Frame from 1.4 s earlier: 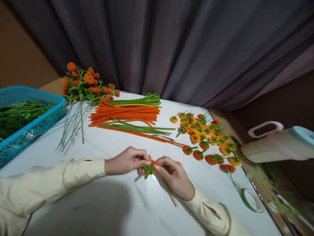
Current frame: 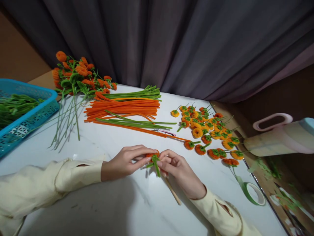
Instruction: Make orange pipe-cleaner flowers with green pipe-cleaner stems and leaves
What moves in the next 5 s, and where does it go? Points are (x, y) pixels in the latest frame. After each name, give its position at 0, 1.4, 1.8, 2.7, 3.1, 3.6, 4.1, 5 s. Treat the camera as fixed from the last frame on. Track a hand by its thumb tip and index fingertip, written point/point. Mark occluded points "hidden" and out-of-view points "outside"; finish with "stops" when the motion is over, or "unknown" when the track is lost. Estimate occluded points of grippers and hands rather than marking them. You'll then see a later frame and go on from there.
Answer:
orange pipe-cleaner flower with green stem: (154, 159) (152, 168) (152, 163) (151, 146) (154, 155) (158, 168) (159, 172) (152, 174)
left hand: (149, 158)/(157, 153) (155, 161)/(160, 157) (153, 162)/(160, 164) (152, 142)/(157, 141) (152, 155)/(160, 150) (148, 170)/(166, 162) (145, 177)/(165, 173) (150, 169)/(162, 173)
right hand: (157, 161)/(161, 161) (157, 162)/(156, 163) (159, 163)/(159, 162) (166, 160)/(156, 148) (162, 161)/(158, 164) (155, 171)/(163, 179) (156, 181)/(156, 192) (160, 169)/(158, 176)

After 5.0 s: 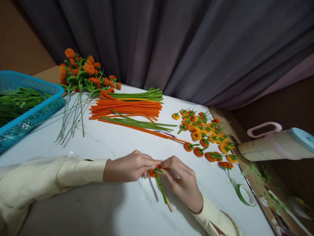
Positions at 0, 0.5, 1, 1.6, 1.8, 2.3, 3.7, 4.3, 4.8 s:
orange pipe-cleaner flower with green stem: (155, 172) (155, 165) (154, 166) (153, 171) (153, 171) (154, 173) (144, 176) (146, 176) (143, 183)
left hand: (154, 167)/(165, 171) (157, 162)/(161, 163) (156, 168)/(155, 163) (154, 170)/(154, 165) (153, 171)/(155, 166) (154, 172)/(155, 167) (141, 176)/(144, 164) (143, 178)/(143, 175) (140, 184)/(143, 180)
right hand: (163, 167)/(161, 174) (175, 204)/(173, 189) (161, 209)/(162, 184) (162, 205)/(162, 182) (164, 203)/(162, 182) (163, 204)/(162, 182) (141, 185)/(146, 166) (140, 186)/(151, 163) (141, 188)/(141, 176)

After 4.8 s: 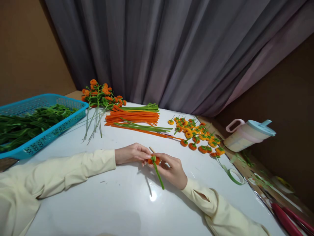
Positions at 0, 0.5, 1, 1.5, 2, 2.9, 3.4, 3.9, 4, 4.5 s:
left hand: (152, 158)/(153, 160) (152, 154)/(153, 158) (151, 155)/(154, 158) (152, 155)/(152, 158) (152, 155)/(152, 156) (155, 156)/(152, 161) (156, 158)/(149, 162) (156, 152)/(153, 154) (155, 153)/(154, 151) (154, 158)/(153, 157)
right hand: (152, 164)/(151, 157) (154, 163)/(153, 155) (154, 163)/(154, 155) (154, 163)/(153, 155) (155, 162)/(153, 154) (159, 160)/(154, 161) (161, 158)/(154, 165) (157, 160)/(158, 161) (158, 161)/(157, 160) (167, 162)/(158, 168)

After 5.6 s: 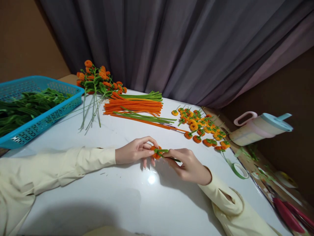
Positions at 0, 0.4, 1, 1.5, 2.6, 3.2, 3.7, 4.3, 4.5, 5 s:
orange pipe-cleaner flower with green stem: (156, 153) (156, 153) (157, 153) (157, 152) (158, 155) (157, 156) (156, 146) (156, 138) (159, 130) (161, 130)
left hand: (158, 152)/(158, 149) (158, 153)/(157, 151) (158, 153)/(157, 150) (159, 149)/(157, 148) (159, 154)/(155, 149) (159, 152)/(155, 151) (155, 142)/(154, 141) (155, 135)/(156, 133) (159, 127)/(159, 128) (161, 125)/(160, 127)
right hand: (167, 158)/(162, 162) (167, 157)/(164, 161) (168, 156)/(164, 158) (165, 153)/(159, 154) (164, 150)/(160, 154) (169, 146)/(160, 153) (171, 145)/(172, 147) (165, 145)/(159, 142) (159, 136)/(157, 134) (160, 136)/(158, 134)

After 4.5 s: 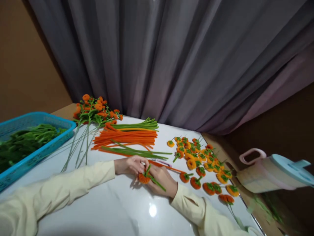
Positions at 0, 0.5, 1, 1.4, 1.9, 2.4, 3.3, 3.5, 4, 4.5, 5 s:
orange pipe-cleaner flower with green stem: (144, 176) (146, 177) (148, 172) (148, 169) (148, 159) (148, 162) (147, 155) (147, 153) (147, 151) (146, 148) (146, 152)
left hand: (143, 174)/(146, 171) (146, 172)/(147, 169) (149, 170)/(153, 171) (148, 168)/(154, 166) (149, 158)/(153, 155) (148, 159)/(153, 159) (146, 152)/(148, 153) (145, 152)/(151, 155) (145, 150)/(146, 148) (144, 148)/(147, 143) (145, 150)/(146, 151)
right hand: (147, 179)/(146, 176) (148, 178)/(147, 175) (152, 175)/(149, 171) (160, 171)/(151, 166) (164, 163)/(162, 163) (168, 167)/(155, 165) (167, 161)/(150, 153) (163, 162)/(150, 148) (164, 162)/(150, 147) (157, 161)/(147, 144) (161, 165)/(148, 148)

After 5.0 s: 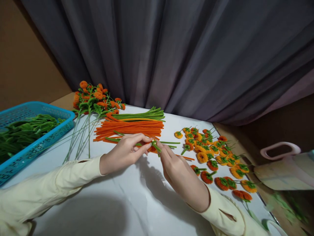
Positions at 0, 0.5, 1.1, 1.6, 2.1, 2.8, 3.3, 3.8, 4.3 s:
orange pipe-cleaner flower with green stem: (152, 146) (152, 146) (152, 152) (156, 188) (157, 199) (161, 183) (160, 177) (161, 182) (160, 180)
wooden stick: hidden hidden (166, 160) (178, 202) (178, 202) (180, 215) (176, 190) (181, 183) (174, 191)
left hand: (150, 145)/(152, 145) (152, 145)/(151, 146) (154, 150)/(153, 149) (162, 183)/(162, 184) (163, 195)/(162, 196) (159, 197)/(171, 177) (157, 182)/(166, 172) (159, 185)/(164, 183) (161, 175)/(161, 178)
right hand: (169, 160)/(154, 142) (164, 158)/(150, 143) (168, 163)/(162, 150) (166, 198)/(162, 199) (168, 197)/(167, 206) (175, 192)/(167, 195) (166, 186)/(168, 187) (166, 186)/(169, 188) (169, 189)/(165, 187)

